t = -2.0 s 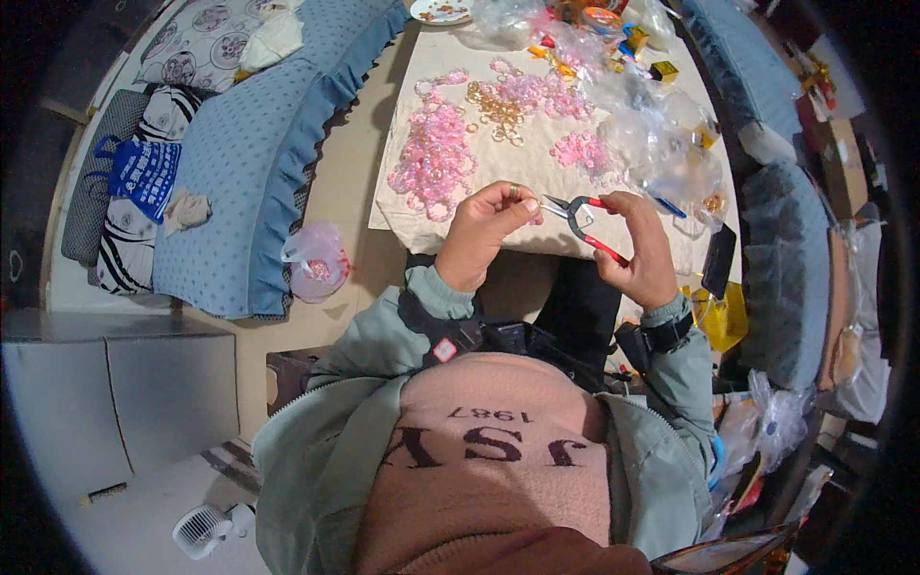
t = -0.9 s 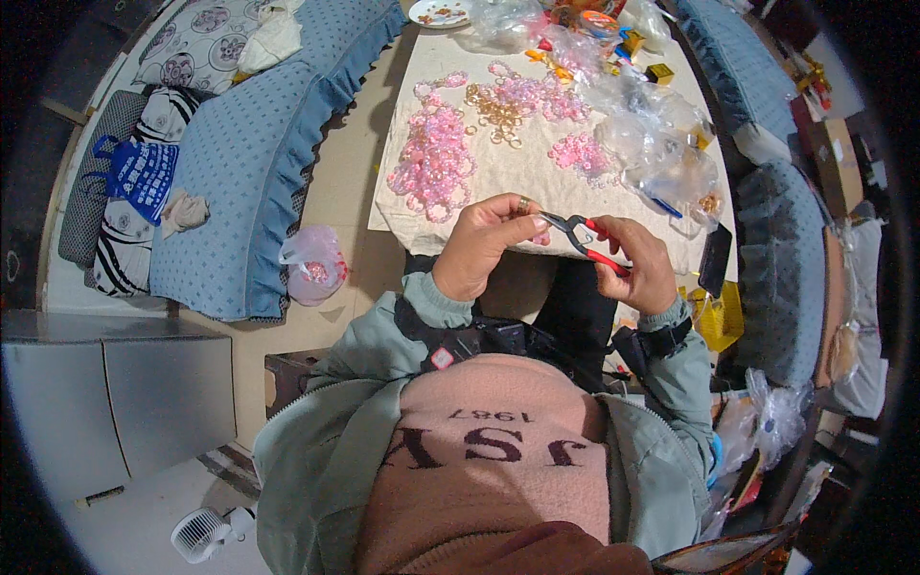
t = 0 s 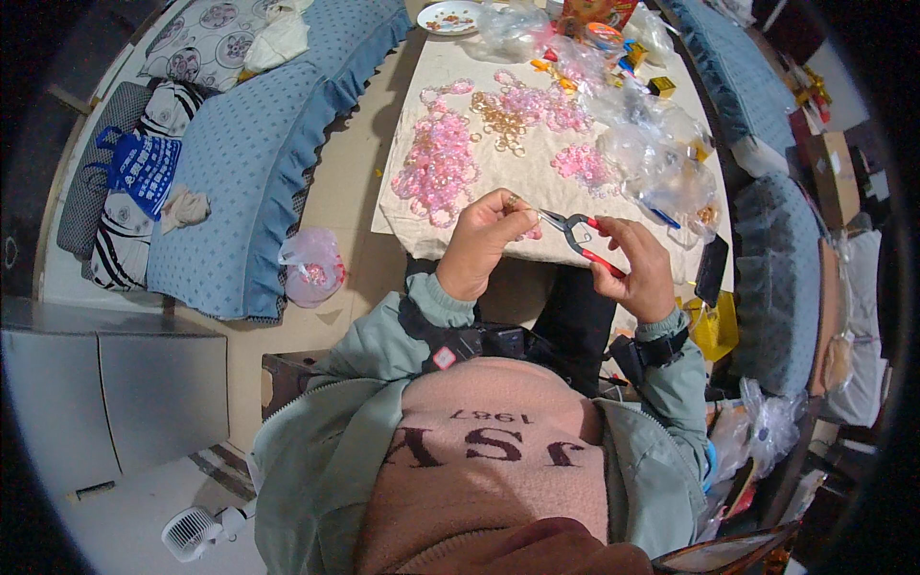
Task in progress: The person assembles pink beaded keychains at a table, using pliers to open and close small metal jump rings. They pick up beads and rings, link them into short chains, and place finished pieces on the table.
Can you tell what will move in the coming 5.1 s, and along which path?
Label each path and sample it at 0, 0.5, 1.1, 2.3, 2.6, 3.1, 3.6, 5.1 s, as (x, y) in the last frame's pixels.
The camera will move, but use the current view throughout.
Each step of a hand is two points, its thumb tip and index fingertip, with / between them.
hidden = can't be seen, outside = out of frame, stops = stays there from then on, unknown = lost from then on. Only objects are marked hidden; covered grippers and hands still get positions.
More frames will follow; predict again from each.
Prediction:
red-handled pliers: (579, 236) (590, 235) (602, 232) (613, 215) (661, 244) stops
pink beaded keychain with gold clasp: (532, 227) (531, 207) (526, 189) (506, 194) (530, 206) (532, 210) (544, 199) (547, 211)
left hand: (532, 214)/(532, 214) (535, 201)/(538, 201) (521, 178)/(531, 176) (497, 167)/(509, 166) (521, 179)/(532, 176) (535, 184)/(545, 177) (548, 211)/(552, 183) (553, 181)/(557, 179)
right hand: (596, 262)/(602, 223) (602, 258)/(611, 221) (610, 257)/(624, 216) (611, 228)/(618, 202) (547, 212)/(547, 188) (557, 194)/(561, 191) (574, 175)/(576, 176) (574, 182)/(570, 174)

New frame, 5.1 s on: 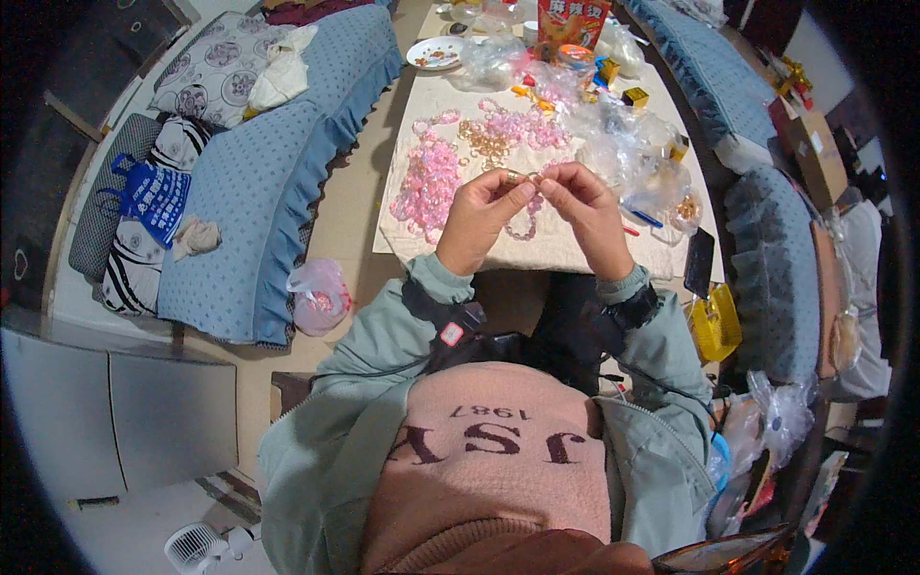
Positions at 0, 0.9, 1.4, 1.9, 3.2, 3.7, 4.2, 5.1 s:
pink beaded keychain with gold clasp: (525, 214) (524, 216) (536, 220) (542, 203) (545, 206) (547, 205) (549, 196) (559, 192)
left hand: (528, 187)/(532, 186) (532, 199)/(538, 206) (533, 198)/(542, 196) (540, 220)/(548, 187) (529, 197)/(541, 208) (526, 200)/(539, 206) (551, 211)/(547, 184) (557, 214)/(550, 179)
right hand: (545, 185)/(543, 180) (549, 183)/(543, 176) (549, 192)/(555, 189) (558, 182)/(560, 177) (562, 182)/(563, 179) (559, 185)/(559, 182) (564, 177)/(562, 175) (570, 170)/(567, 168)

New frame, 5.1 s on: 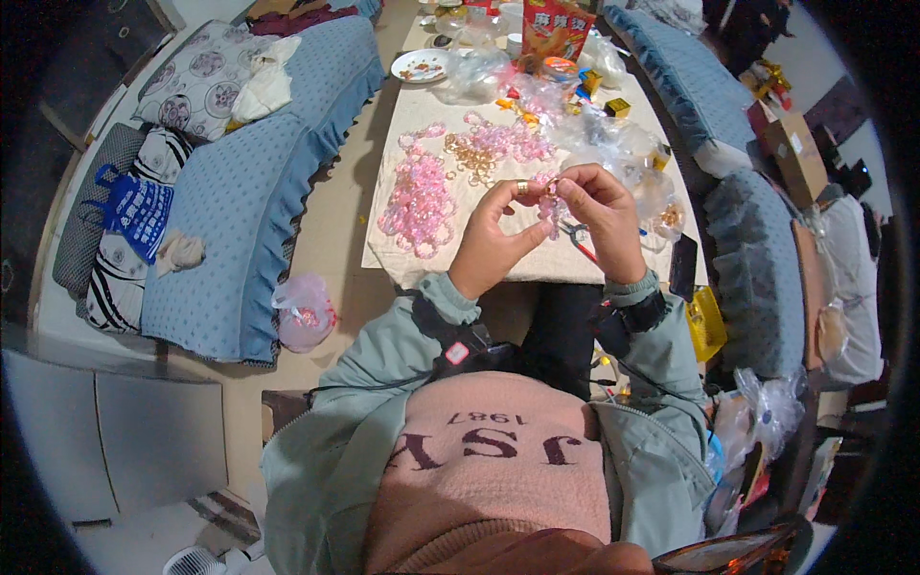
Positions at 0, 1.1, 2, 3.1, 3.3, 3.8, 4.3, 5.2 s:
pink beaded keychain with gold clasp: (551, 206) (551, 190) (535, 195) (525, 194) (524, 192) (495, 209) (406, 172) (414, 159)
left hand: (549, 227)/(541, 192) (524, 216)/(525, 187) (538, 213)/(532, 192) (519, 201)/(515, 188) (516, 204)/(513, 191) (488, 205)/(486, 199) (409, 166)/(409, 168) (407, 162)/(409, 160)
right hand: (562, 184)/(559, 182) (585, 170)/(588, 170) (547, 177)/(544, 178) (540, 174)/(538, 174) (538, 175)/(536, 175) (501, 193)/(501, 195) (519, 195)/(515, 198) (509, 155)/(496, 137)

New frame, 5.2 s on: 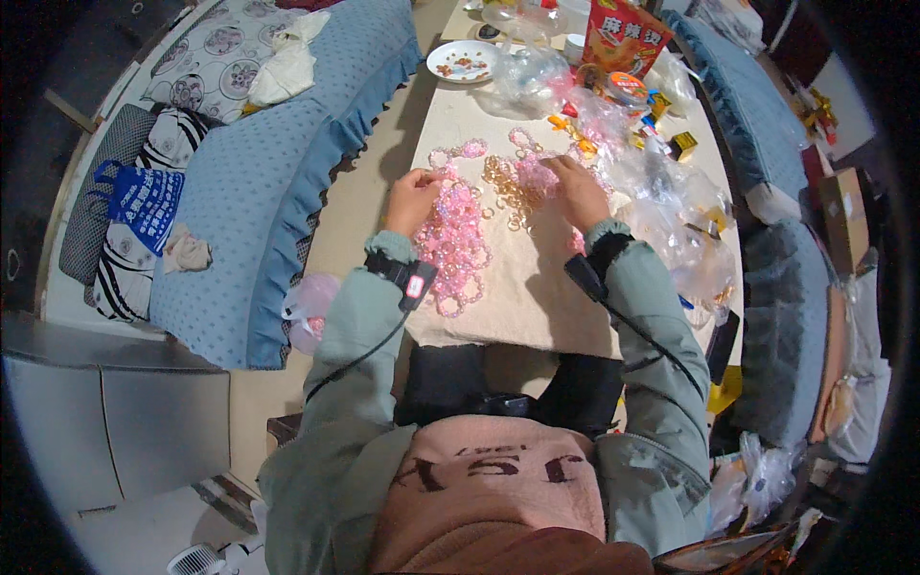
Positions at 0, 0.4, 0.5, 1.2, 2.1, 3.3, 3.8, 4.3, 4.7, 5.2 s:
pale pink beaded loop: hidden hidden hidden (602, 167) (553, 313) (515, 327) (519, 301) (526, 301) (531, 292) (538, 298)
pale pink beaded loop: hidden hidden hidden hidden (564, 260) (568, 298) (597, 300) stops
small pink bead charm: hidden hidden hidden hidden hidden hidden hidden hidden (575, 255) (555, 279)
left hand: (438, 184)/(440, 181) (437, 195)/(443, 190) (443, 200)/(449, 195) (435, 254)/(437, 243) (552, 273)/(551, 265) (540, 292)/(545, 287) (530, 265)/(529, 258) (527, 277)/(532, 268) (540, 292)/(545, 280) (547, 303)/(548, 279)
right hand: (557, 188)/(545, 165) (563, 172)/(566, 164) (581, 163)/(588, 156) (609, 140)/(606, 126) (577, 257)/(559, 242) (584, 295)/(583, 293) (615, 275)/(618, 259) (601, 293)/(599, 270) (585, 276)/(577, 253) (569, 299)/(562, 271)

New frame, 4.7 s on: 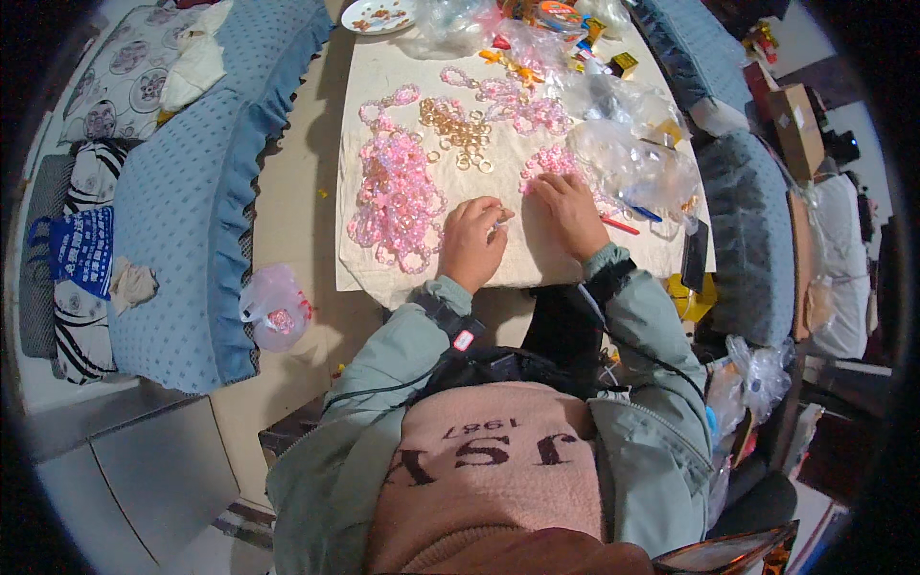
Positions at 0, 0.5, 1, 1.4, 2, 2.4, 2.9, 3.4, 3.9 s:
small pink bead charm: (533, 184) (517, 212) (537, 206) stops
right hand: (547, 205)/(534, 183) (535, 230)/(523, 203) (649, 197)/(645, 182) (602, 152)/(596, 136) (590, 145)/(588, 140) (606, 147)/(602, 138) (624, 146)/(620, 143) (626, 127)/(619, 119) (646, 127)/(647, 127)

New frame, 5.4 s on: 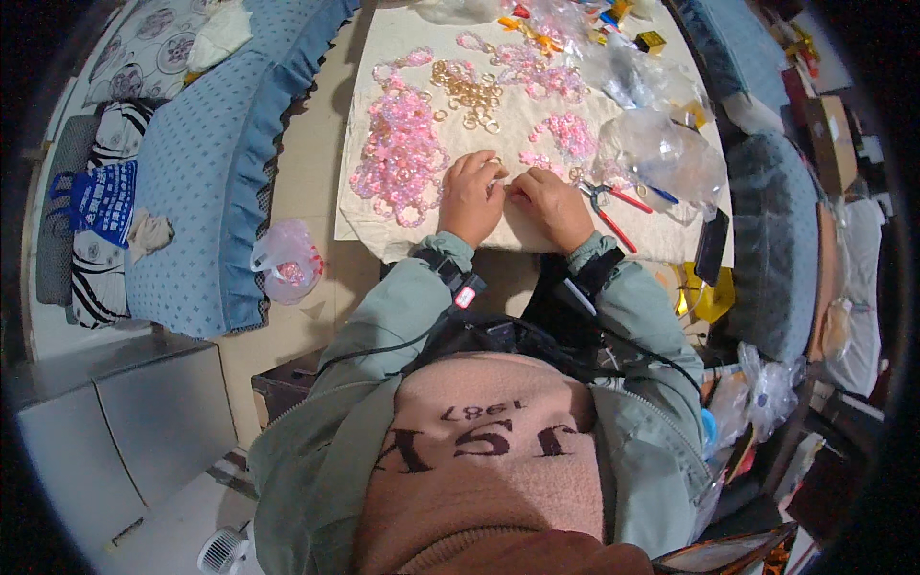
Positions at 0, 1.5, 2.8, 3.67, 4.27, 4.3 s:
left hand: (497, 184)/(501, 175) (513, 192)/(511, 181) (519, 176)/(512, 171) (521, 184)/(520, 175) stops
right hand: (522, 197)/(520, 188) (542, 192)/(539, 183) (534, 181)/(541, 177) stops

